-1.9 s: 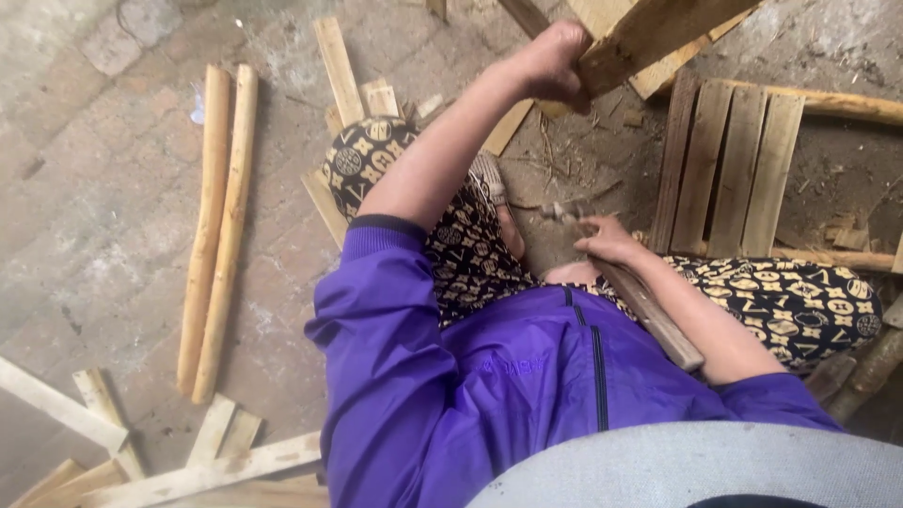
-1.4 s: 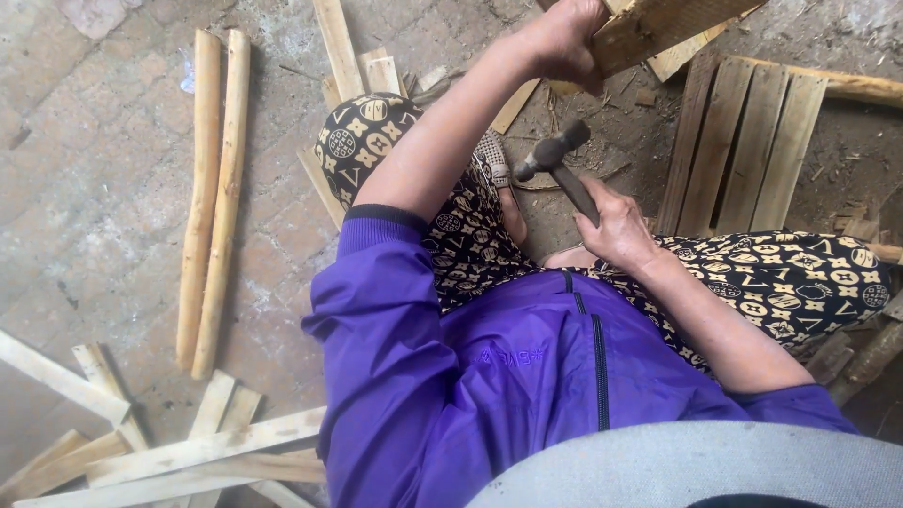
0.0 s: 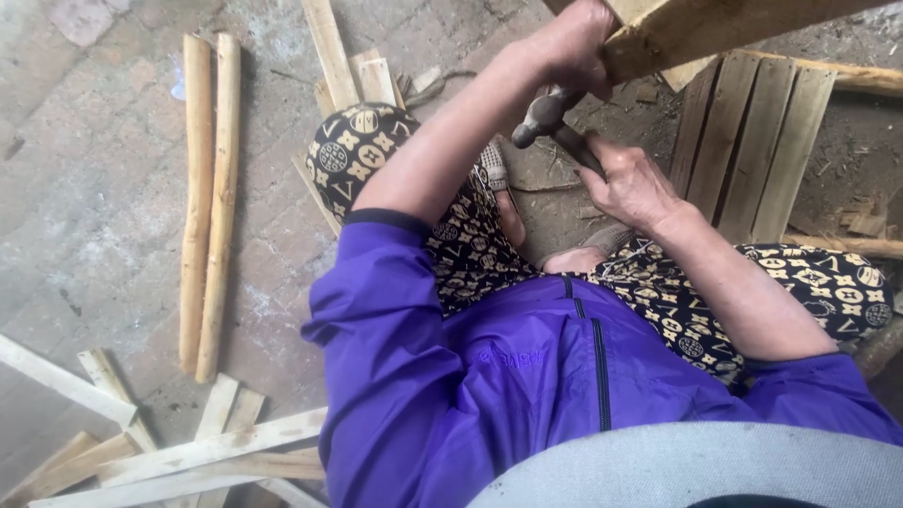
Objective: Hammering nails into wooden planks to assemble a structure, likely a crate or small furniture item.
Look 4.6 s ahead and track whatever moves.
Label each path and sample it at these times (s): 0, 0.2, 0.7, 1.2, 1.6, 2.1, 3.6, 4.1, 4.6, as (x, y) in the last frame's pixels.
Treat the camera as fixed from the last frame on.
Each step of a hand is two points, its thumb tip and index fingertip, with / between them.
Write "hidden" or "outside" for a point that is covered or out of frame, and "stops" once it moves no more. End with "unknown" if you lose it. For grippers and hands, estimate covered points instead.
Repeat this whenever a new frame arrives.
wooden-handled hammer: (595, 167) (584, 190) (619, 175) (655, 165) (699, 202) (713, 202) (753, 203) (776, 206) (800, 210)
knotted wooden plank: (705, 25) (710, 22) (694, 26) (686, 16) (660, 18) (647, 12) outside outside outside
left hand: (604, 95)/(620, 62) (601, 94)/(616, 65) (609, 87)/(620, 50) (614, 77)/(617, 47) (613, 79)/(631, 29) (633, 87)/(615, 43) (633, 60)/(629, 41) (635, 50)/(624, 43) (614, 73)/(609, 65)
right hand: (585, 170)/(583, 152) (573, 200)/(565, 179) (592, 192)/(587, 161) (616, 171)/(614, 155) (605, 191)/(592, 165) (608, 191)/(605, 161) (614, 195)/(598, 167) (624, 193)/(622, 190) (635, 188)/(626, 175)

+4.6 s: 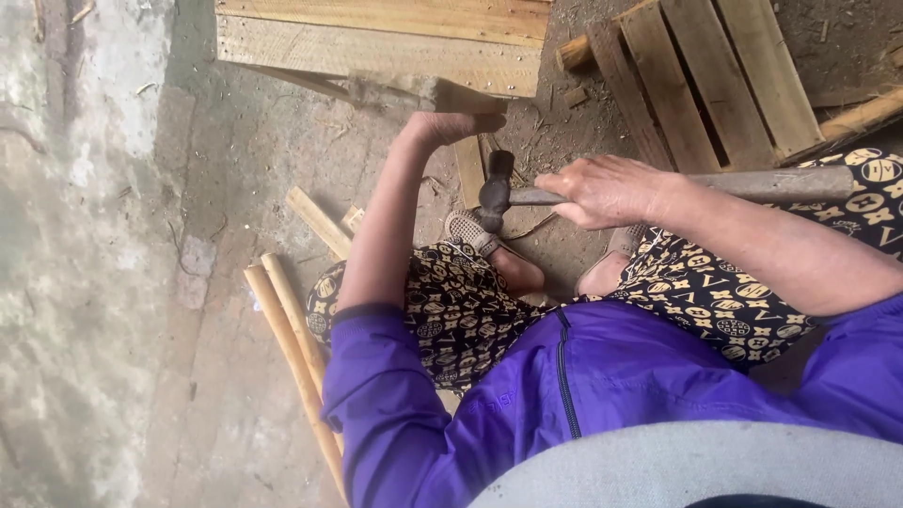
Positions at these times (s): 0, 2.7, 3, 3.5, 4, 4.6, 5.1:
wooden-handled hammer: (649, 190) (638, 179) (638, 181) (621, 177) stops
knotted wooden plank: (430, 93) (454, 75) (438, 91) (409, 120) (373, 125) (445, 172) (454, 131)
left hand: (493, 130)/(485, 126) (487, 71)/(471, 57) (471, 76)/(477, 85) (454, 95)/(493, 111) (460, 137)/(502, 160) (485, 144)/(509, 163) (506, 152)/(488, 147)
right hand: (560, 210)/(553, 199) (583, 197)/(580, 200) (593, 204)/(579, 208) (531, 51)/(543, 45) (510, 91)/(513, 78) (528, 96)/(542, 72) (554, 7)/outside

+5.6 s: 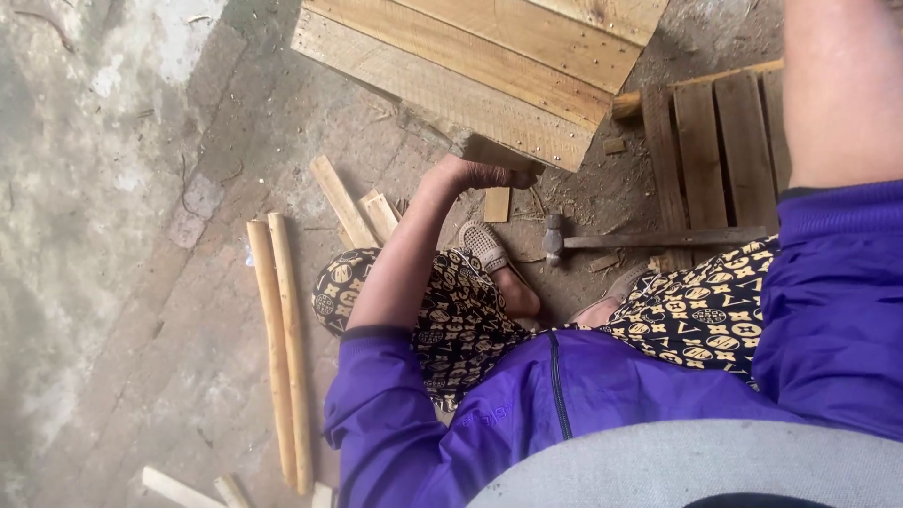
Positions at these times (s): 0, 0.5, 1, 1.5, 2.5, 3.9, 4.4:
knotted wooden plank: (487, 150) (504, 113) (520, 99) (561, 97) (597, 313) (622, 93) (609, 94)
left hand: (519, 150)/(517, 161) (542, 174)/(524, 165) (543, 147)/(527, 139) (543, 158)/(535, 146) (523, 171)/(542, 168) (575, 158)/(533, 107) (580, 145)/(547, 109)
right hand: (676, 6)/outside (646, 30)/(666, 24) (598, 47)/(614, 71) (509, 138)/(503, 113) (575, 313)/(559, 298) (541, 132)/(540, 120) (541, 131)/(539, 114)

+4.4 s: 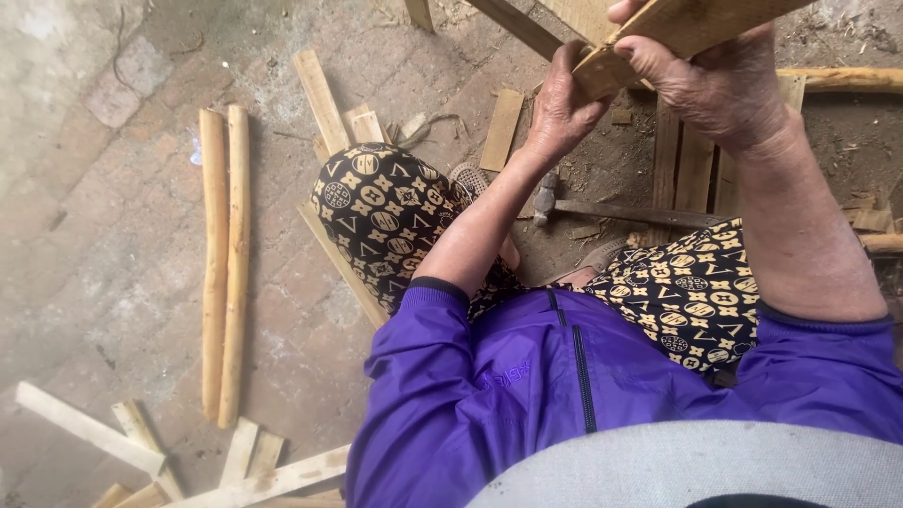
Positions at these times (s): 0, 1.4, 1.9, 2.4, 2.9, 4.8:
knotted wooden plank: (677, 28) (594, 29) (602, 49) (619, 57) (641, 30) (570, 29)
left hand: (610, 93)/(588, 45) (597, 96)/(576, 49) (580, 105)/(566, 45) (602, 87)/(598, 58) (622, 106)/(579, 71) (599, 90)/(589, 60)
right hand: (619, 40)/(628, 16) (569, 95)/(593, 126) (589, 89)/(595, 84) (588, 84)/(595, 74) (594, 84)/(589, 62) (573, 101)/(599, 55)

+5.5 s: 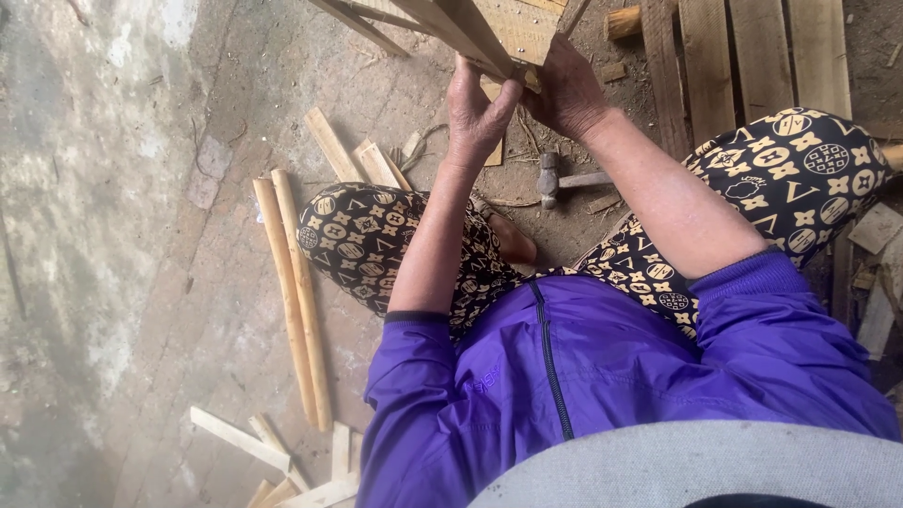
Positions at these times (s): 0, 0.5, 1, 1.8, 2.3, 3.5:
knotted wooden plank: (466, 31) (415, 77) (397, 108) (399, 112) (319, 195) (317, 229)
left hand: (517, 78)/(501, 61) (465, 63)/(468, 56) (504, 89)/(482, 52) (508, 86)/(473, 47) (461, 159)/(432, 105) (447, 209)/(430, 137)
right hand: (513, 73)/(516, 67) (502, 74)/(510, 44) (505, 83)/(508, 46) (502, 83)/(512, 43) (563, 106)/(562, 117) (530, 151)/(530, 149)

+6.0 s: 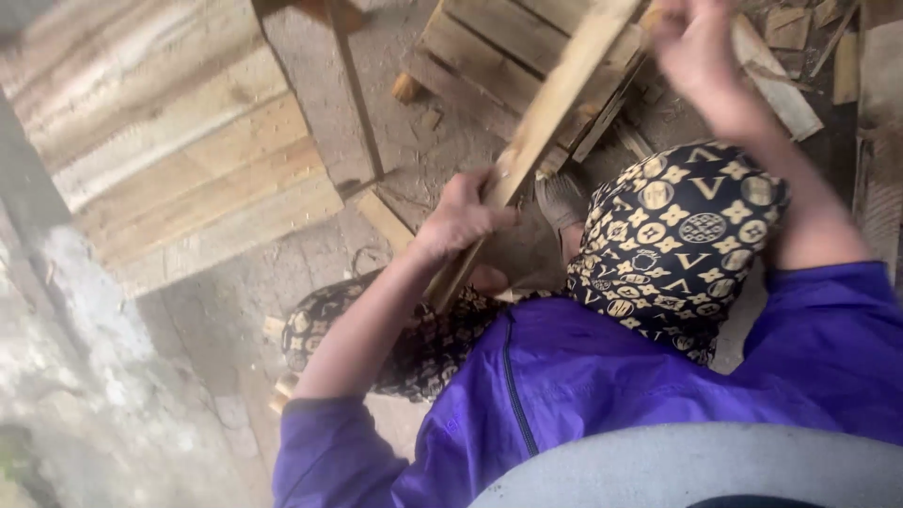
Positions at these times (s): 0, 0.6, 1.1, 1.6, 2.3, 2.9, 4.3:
wooden-handled hammer: (515, 154) (515, 154) (515, 154) (515, 154) (515, 154) (525, 183) (687, 76)
knotted wooden plank: (533, 134) (510, 111) (480, 129) (487, 111) (470, 107) (474, 113) (582, 80)
hand saw with green-trimmed handle: (607, 120) (651, 55) (714, 61) (827, 118) stops
left hand: (518, 221)/(511, 192) (497, 204)/(474, 183) (481, 212)/(459, 191) (486, 195)/(463, 186) (476, 194)/(451, 187) (470, 197)/(442, 162) (557, 143)/(542, 118)

